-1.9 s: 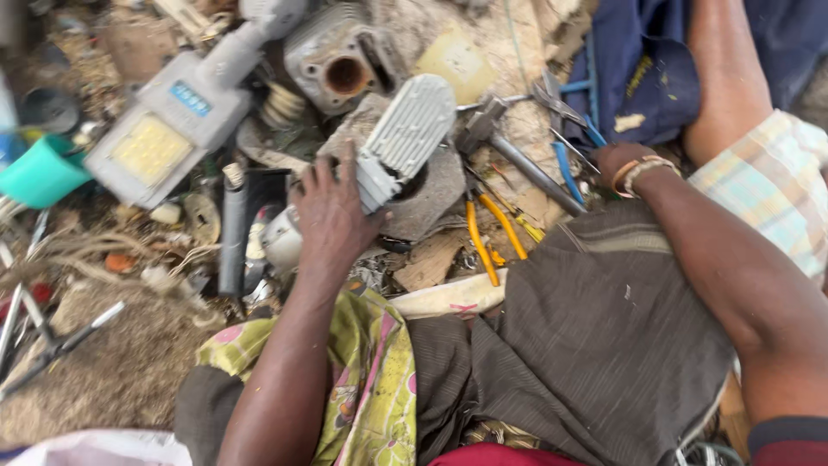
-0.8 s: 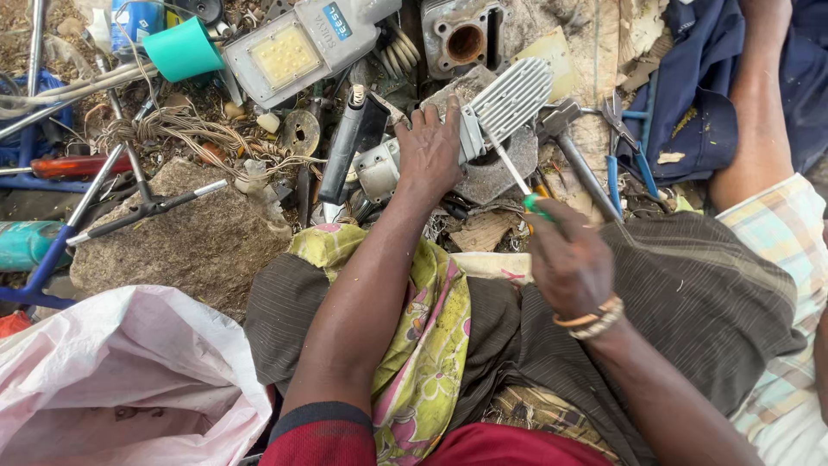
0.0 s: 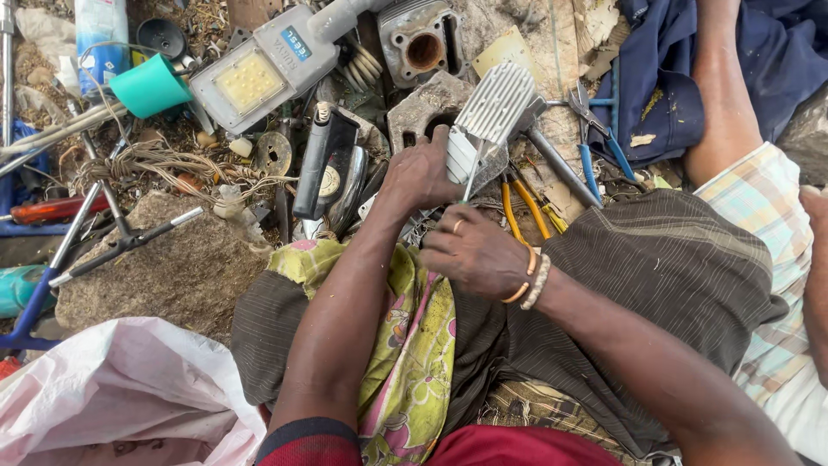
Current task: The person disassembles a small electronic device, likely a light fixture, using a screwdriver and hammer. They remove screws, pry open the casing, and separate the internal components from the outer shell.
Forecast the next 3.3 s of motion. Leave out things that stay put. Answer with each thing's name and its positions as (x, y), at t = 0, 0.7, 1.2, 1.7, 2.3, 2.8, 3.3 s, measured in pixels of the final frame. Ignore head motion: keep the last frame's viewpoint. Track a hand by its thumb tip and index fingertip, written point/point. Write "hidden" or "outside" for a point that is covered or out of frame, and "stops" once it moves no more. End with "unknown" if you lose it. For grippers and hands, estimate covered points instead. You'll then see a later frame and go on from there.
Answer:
grey lamp housing with blue label and clear cover: (427, 179) (446, 185) (490, 175) (451, 227) (424, 173) (436, 152) (462, 138)
LED module with finned heat sink: (495, 104) (504, 130) (511, 94) (539, 186) (488, 110) (479, 72) (560, 101)
green-handled screwdriver: (463, 205) hidden hidden hidden (495, 204) (530, 207) (554, 208)
left hand: (461, 194)/(441, 139) (458, 199)/(449, 156) (520, 204)/(467, 143) (488, 257)/(482, 176) (447, 208)/(422, 142) (442, 169)/(420, 152) (457, 197)/(467, 116)
right hand: (441, 260)/(431, 253) (454, 220)/(455, 213) (556, 44)/(541, 43) unknown

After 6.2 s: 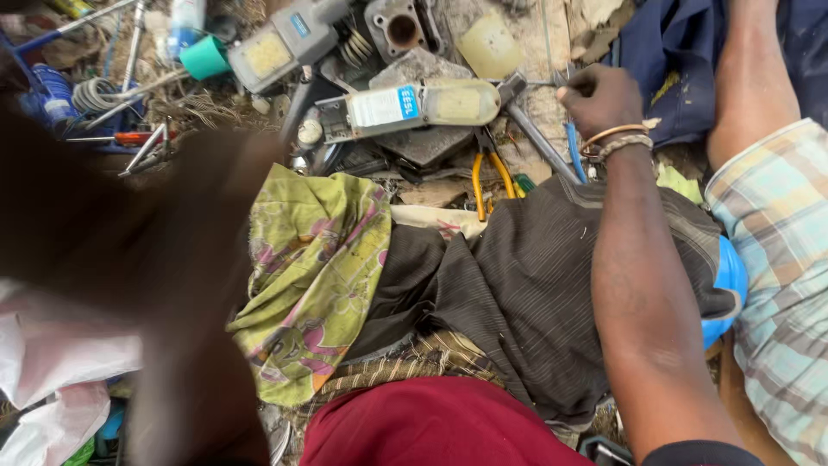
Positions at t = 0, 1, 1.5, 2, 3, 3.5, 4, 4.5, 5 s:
grey lamp housing with blue label and clear cover: (395, 107) (382, 121) (384, 126) (385, 126) (380, 134) (371, 145) (371, 151) (366, 154) (364, 155)
LED module with finned heat sink: (459, 102) (442, 105) (440, 104) (438, 106) (428, 111) (438, 111) (437, 120) (440, 123) (444, 132)
steel hammer: (528, 120) (515, 108) (597, 27) (631, 15) (537, 42) (533, 119) (512, 98) stops
left hand: (233, 143)/(42, 140) (403, 149)/(377, 83) (404, 143)/(370, 90) (405, 143)/(370, 93) (399, 151)/(369, 99) (425, 138)/(430, 114) (417, 169)/(415, 99) (412, 173)/(408, 106) (429, 167)/(421, 110)
right hand: (560, 93)/(570, 84) (522, 140)/(534, 136) (553, 88)/(594, 60) (561, 65)/(564, 86) (536, 96)/(554, 91) (525, 151)/(549, 145) (449, 152)/(450, 127) (463, 161)/(464, 150) (453, 162)/(461, 150)

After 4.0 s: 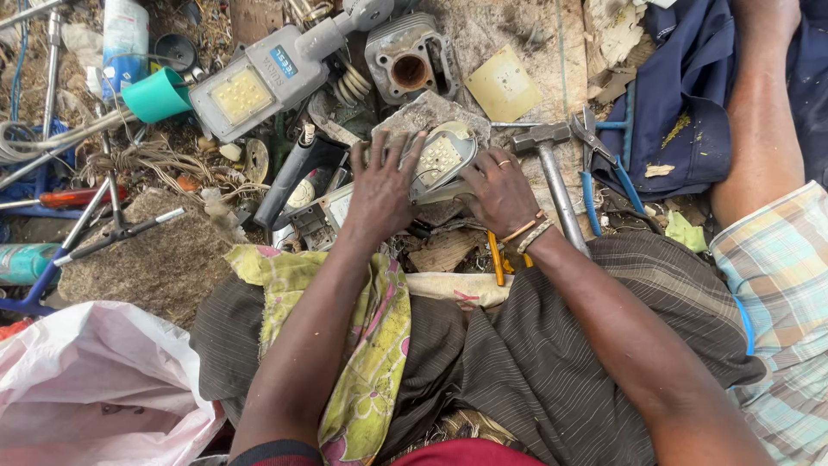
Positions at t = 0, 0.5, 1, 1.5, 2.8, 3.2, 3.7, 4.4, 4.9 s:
grey lamp housing with blue label and clear cover: (369, 197) (363, 200) (362, 204) (399, 225) (421, 181) (411, 167) (407, 145) (377, 123) (357, 135)
LED module with finned heat sink: (440, 158) (443, 162) (449, 173) (447, 203) (474, 209) (494, 237) (520, 305) (577, 408) (501, 198)
left hand: (421, 217)/(420, 141) (416, 221)/(410, 147) (438, 221)/(425, 152) (462, 193)/(443, 182) (440, 238)/(441, 143) (422, 203)/(446, 146) (420, 163)/(435, 112) (407, 132)/(384, 74) (473, 211)/(452, 184)
right hand: (456, 198)/(458, 173) (473, 210)/(475, 200) (463, 212)/(472, 201) (485, 206)/(485, 199) (472, 200)/(472, 167) (492, 210)/(483, 202) (523, 279)/(488, 262) (580, 403)/(544, 356) (524, 187)/(532, 164)

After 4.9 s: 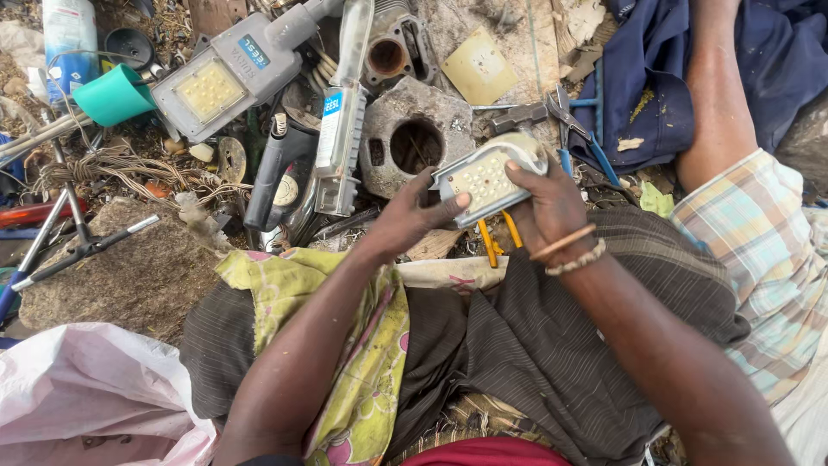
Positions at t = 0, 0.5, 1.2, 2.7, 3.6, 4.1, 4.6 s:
LED module with finned heat sink: (486, 181) (421, 148) (422, 116) (416, 113) (401, 105) (453, 120) (455, 115)
steel hammer: (533, 127) (529, 141) (534, 59) (502, 75) (497, 80) (511, 54) (511, 54)
left hand: (463, 195)/(437, 170) (403, 138)/(399, 142) (420, 131)/(385, 93) (405, 131)/(388, 107) (389, 120)/(389, 121) (425, 131)/(431, 119) (419, 131)/(411, 96)
right hand: (512, 166)/(516, 144) (523, 185)/(549, 177) (532, 125)/(562, 96) (523, 140)/(549, 102) (505, 142)/(517, 125) (506, 122)/(500, 101) (499, 127)/(497, 103)

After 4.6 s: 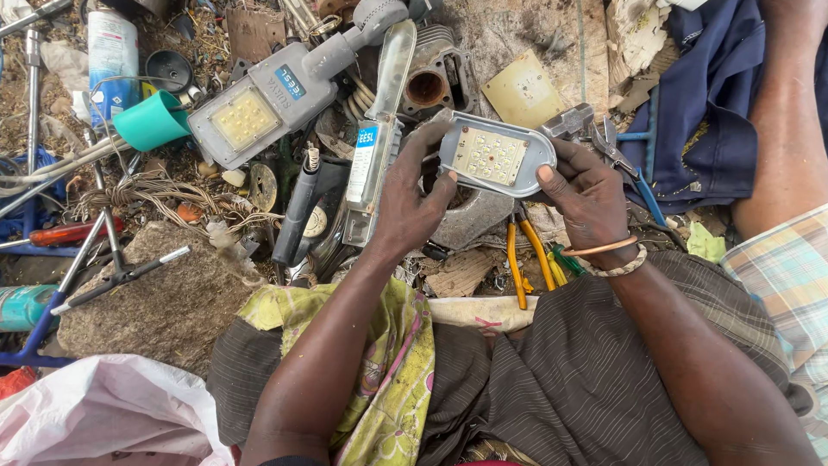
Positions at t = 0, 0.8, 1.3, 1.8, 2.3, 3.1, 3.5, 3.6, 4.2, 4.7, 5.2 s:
LED module with finned heat sink: (494, 155) (501, 158) (515, 174) (537, 192) (643, 137) (502, 215) (425, 171) (424, 171) (459, 176) (508, 284) (503, 279)
left hand: (455, 172)/(450, 135) (491, 203)/(482, 171) (507, 219)/(511, 206) (515, 215)/(513, 204) (490, 214)/(491, 208) (502, 217)/(487, 182) (376, 140)/(440, 132) (367, 135)/(442, 130) (404, 138)/(474, 132) (221, 106)/(266, 80) (221, 108)/(257, 84)
right hand: (542, 171)/(540, 141) (543, 171)/(543, 140) (503, 228)/(538, 137) (503, 208)/(539, 145) (642, 126)/(681, 74) (535, 183)/(507, 165) (567, 154)/(565, 145) (550, 163)/(547, 153) (499, 201)/(490, 179) (512, 262)/(515, 250) (512, 268)/(506, 246)

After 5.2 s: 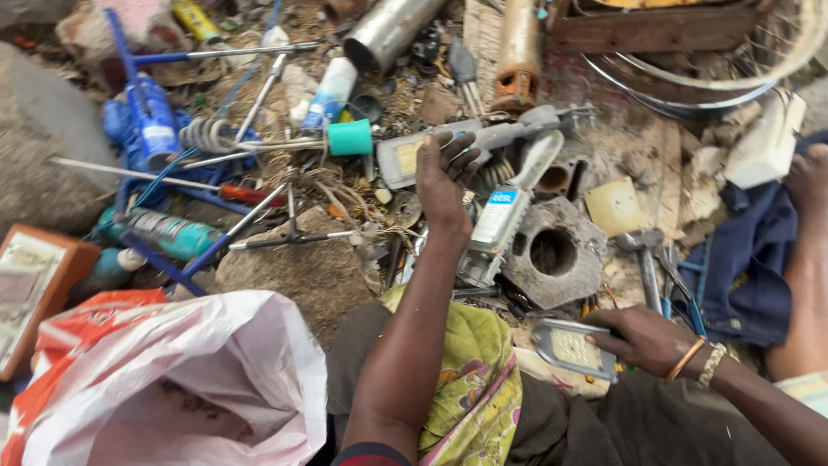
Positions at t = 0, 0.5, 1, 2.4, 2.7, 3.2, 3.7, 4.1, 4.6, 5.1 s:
grey lamp housing with blue label and clear cover: (498, 214) (498, 214) (498, 214) (520, 240) (514, 244) (519, 247) (533, 261) stops
green-handled screwdriver: (623, 348) (623, 348) (623, 348) (623, 348) (623, 348) (647, 321) (689, 273) (660, 282) (653, 278) (643, 284)
left hand: (426, 143)/(450, 136) (391, 141)/(408, 134) (417, 137)/(427, 138) (525, 280)/(500, 211) (504, 285)/(494, 216) (507, 289)/(500, 213) (524, 290)/(533, 226) (528, 277)/(575, 272) (529, 278)/(577, 285) (532, 282)/(582, 261)
right hand: (589, 339)/(580, 322) (562, 31)/outside (622, 304)/(615, 291) (623, 287)/(631, 279) (680, 298)/(692, 297) (619, 350)/(621, 337) (700, 292)/(715, 281) (671, 301)/(686, 290) (665, 297)/(685, 285) (651, 299)/(674, 294)

